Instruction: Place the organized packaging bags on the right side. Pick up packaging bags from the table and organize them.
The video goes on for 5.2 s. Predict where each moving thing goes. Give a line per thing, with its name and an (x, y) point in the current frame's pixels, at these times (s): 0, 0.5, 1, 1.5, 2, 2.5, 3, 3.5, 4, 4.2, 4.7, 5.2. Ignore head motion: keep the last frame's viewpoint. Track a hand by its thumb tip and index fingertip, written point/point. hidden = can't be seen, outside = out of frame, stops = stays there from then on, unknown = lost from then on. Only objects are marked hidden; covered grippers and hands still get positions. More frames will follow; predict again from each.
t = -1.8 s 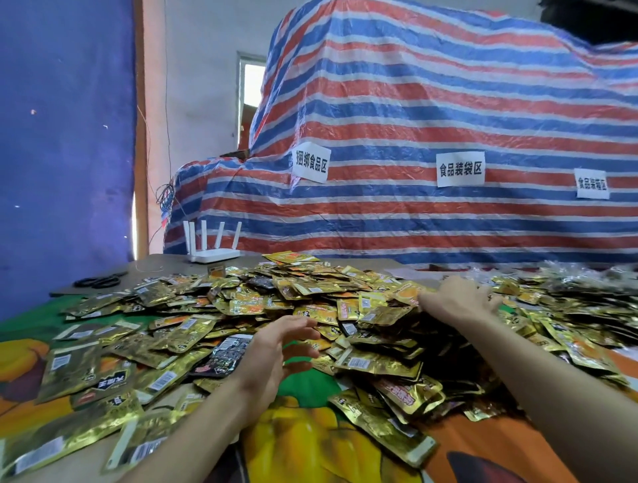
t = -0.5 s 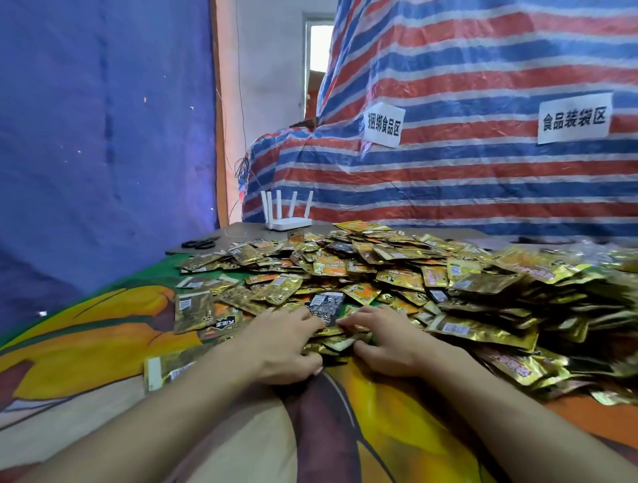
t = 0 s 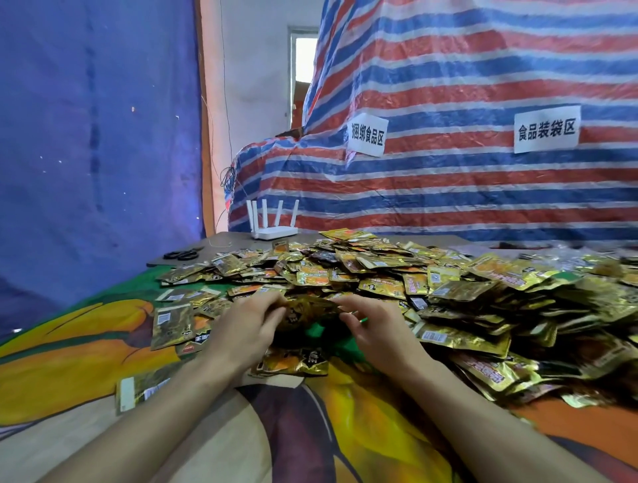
stack of gold and orange snack packets: (307, 311) (327, 307) (373, 294) (384, 315) (381, 308) (357, 309) (362, 322) (363, 315) (366, 317) (366, 318) (366, 316) (339, 314)
left hand: (285, 308)/(286, 311) (308, 295)/(297, 300) (293, 283)/(277, 296) (290, 278)/(298, 287) (308, 281)/(311, 283) (367, 313)/(343, 283) (375, 336)/(373, 312) (381, 347)/(371, 319) (389, 348)/(379, 321) (387, 348)/(379, 323) (388, 348)/(377, 322) (357, 323)/(379, 309)
right hand: (342, 314)/(330, 297) (360, 290)/(356, 260) (400, 265)/(397, 261) (398, 280)/(388, 269) (387, 302)/(385, 278) (379, 271)/(345, 284) (367, 274)/(349, 291) (474, 287)/(481, 307) outside outside outside (377, 313)/(374, 310)

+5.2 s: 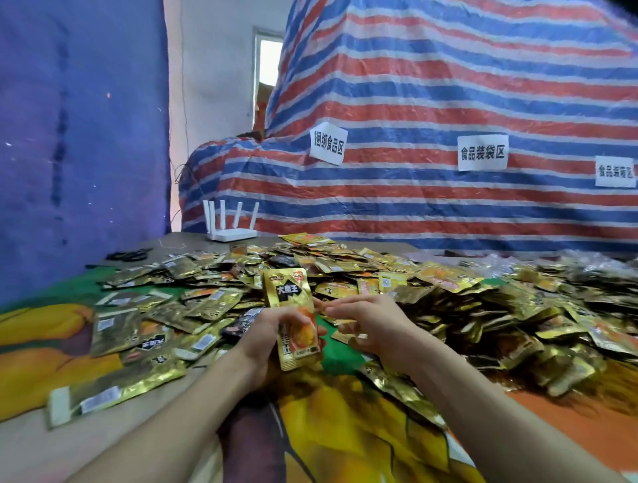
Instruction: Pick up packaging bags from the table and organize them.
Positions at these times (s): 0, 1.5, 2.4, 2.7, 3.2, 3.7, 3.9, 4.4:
stack of gold and orange snack packets: (292, 317) (281, 312) (246, 291) (274, 289) (282, 298) (293, 309) (295, 304) (415, 263)
yellow rubber band: (324, 314) (304, 307) (287, 299) (289, 298) hidden hidden hidden hidden
left hand: (309, 325)/(331, 312) (306, 308)/(313, 312) (266, 275)/(276, 281) (286, 274)/(307, 274) (293, 280)/(313, 277) (306, 292)/(323, 282) (304, 284)/(324, 295) (306, 306)/(301, 315)
right hand: (328, 315)/(326, 313) (311, 304)/(318, 278) (276, 334)/(299, 274) (267, 330)/(289, 274) (277, 325)/(286, 292) (297, 299)/(304, 301) (289, 315)/(299, 292) (410, 262)/(418, 246)

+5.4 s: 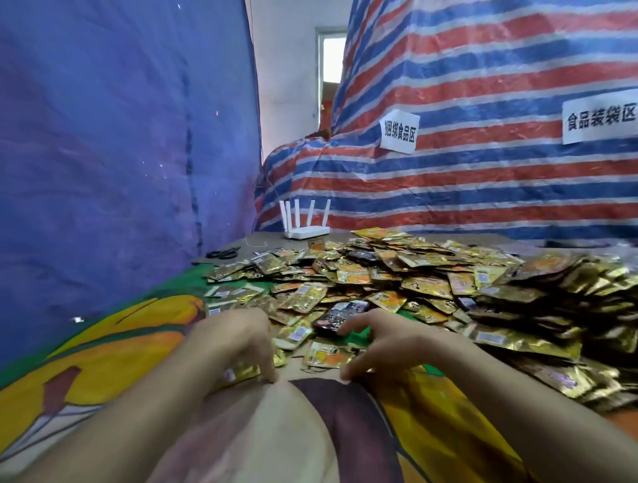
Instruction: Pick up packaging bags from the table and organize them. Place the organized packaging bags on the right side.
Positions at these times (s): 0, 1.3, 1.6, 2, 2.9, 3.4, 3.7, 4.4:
stack of gold and black snack packets: (337, 321) (332, 305) (379, 275) (412, 299) (409, 308) (406, 311) (405, 317) (420, 320)
left hand: (280, 374)/(264, 350) (292, 325)/(291, 319) (289, 305)/(291, 296) (353, 297)/(349, 297) (400, 294)/(364, 276) (431, 338)/(416, 299) (425, 344)/(424, 310) (458, 350)/(439, 327)
right hand: (337, 373)/(334, 332) (349, 312)/(332, 297) (379, 295)/(375, 279) (398, 310)/(399, 295) (410, 313)/(404, 283) (417, 268)/(389, 281) (404, 283)/(384, 292) outside

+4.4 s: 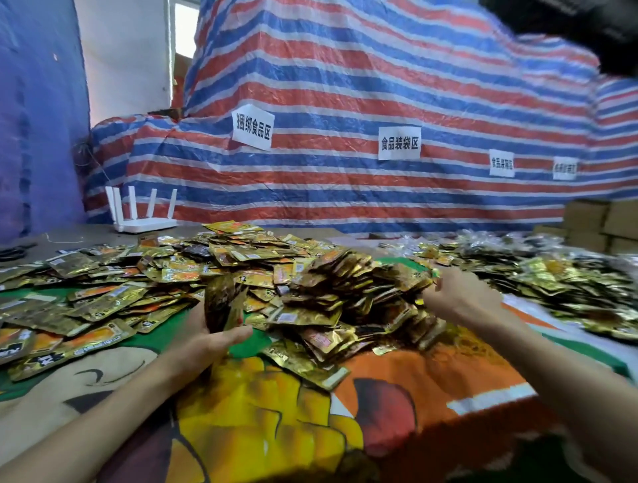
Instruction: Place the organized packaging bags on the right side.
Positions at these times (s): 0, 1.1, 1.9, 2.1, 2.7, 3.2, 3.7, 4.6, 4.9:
stack of gold and black snack packets: (223, 311) (225, 310) (191, 306) (189, 307) (177, 312) (160, 297) (167, 287) (179, 295) (186, 303)
yellow rubber band: hidden hidden (222, 293) (224, 299) (229, 291) (202, 293) (191, 289) hidden hidden
left hand: (251, 333)/(244, 315) (248, 337)/(247, 320) (220, 314)/(223, 314) (215, 312)/(223, 314) (202, 299)/(211, 296) (178, 280)/(182, 283) (186, 262)/(202, 271) (189, 263)/(221, 272) (193, 269)/(226, 277)
right hand: (417, 282)/(434, 299) (467, 317)/(473, 318) (225, 296)/(219, 295) (230, 296)/(224, 293) (268, 272)/(262, 265) (211, 303)/(225, 276) (168, 323)/(190, 275) (198, 308)/(192, 283) (190, 308)/(192, 295)

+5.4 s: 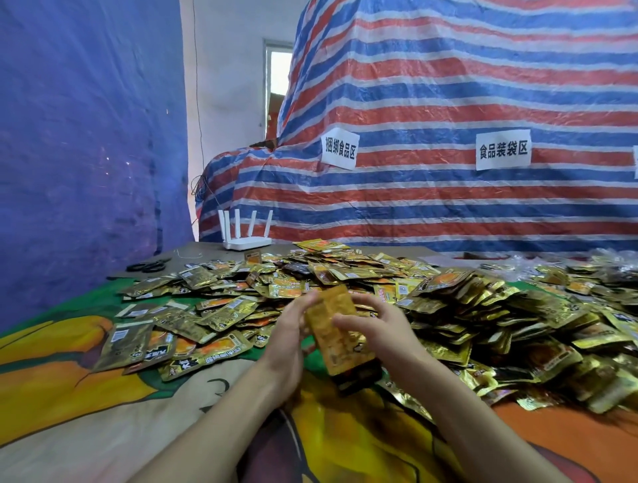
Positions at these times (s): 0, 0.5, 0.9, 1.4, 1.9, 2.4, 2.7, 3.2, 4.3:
stack of gold and black snack packets: (342, 337) (364, 354) (388, 361) stops
stack of gold snack packets: hidden hidden hidden (227, 320) (235, 328) (235, 328) (239, 312) (276, 285) (324, 320)
left hand: (320, 292)/(335, 299) (292, 317)/(298, 310) (256, 333)/(258, 308) (215, 349)/(213, 325) (206, 331)/(220, 320) (204, 319)/(219, 312) (201, 309)/(215, 297) (185, 289)/(178, 278) (306, 313)/(319, 308)
right hand: (330, 319)/(334, 302) (363, 340)/(374, 318) (301, 331)/(290, 298) (239, 333)/(228, 311) (276, 338)/(242, 322) (261, 339)/(250, 318) (271, 310)/(261, 308) (293, 264)/(290, 267) (332, 311)/(328, 304)

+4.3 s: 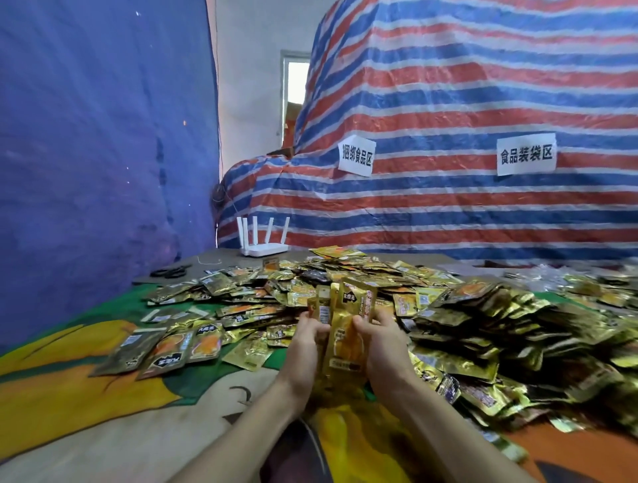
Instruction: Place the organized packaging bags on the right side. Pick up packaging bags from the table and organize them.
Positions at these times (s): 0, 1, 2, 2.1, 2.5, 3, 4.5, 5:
stack of gold snack packets: (345, 331) (345, 336) (360, 356) (361, 355) (351, 352) (323, 345) (302, 334) (314, 317)
yellow rubber band: hidden hidden hidden hidden hidden (361, 322) (341, 330) (327, 322)
left hand: (327, 323)/(340, 318) (378, 360)/(365, 315) (387, 377)/(390, 349) (387, 377)/(391, 349) (378, 375)/(383, 341) (348, 350)/(358, 328) (314, 306)/(320, 318) (312, 291)/(339, 290)
right hand: (353, 321)/(349, 314) (346, 288)/(337, 301) outside outside (562, 340)/(547, 341) (367, 310)/(364, 311) (342, 337)/(352, 308) (311, 360)/(325, 310)

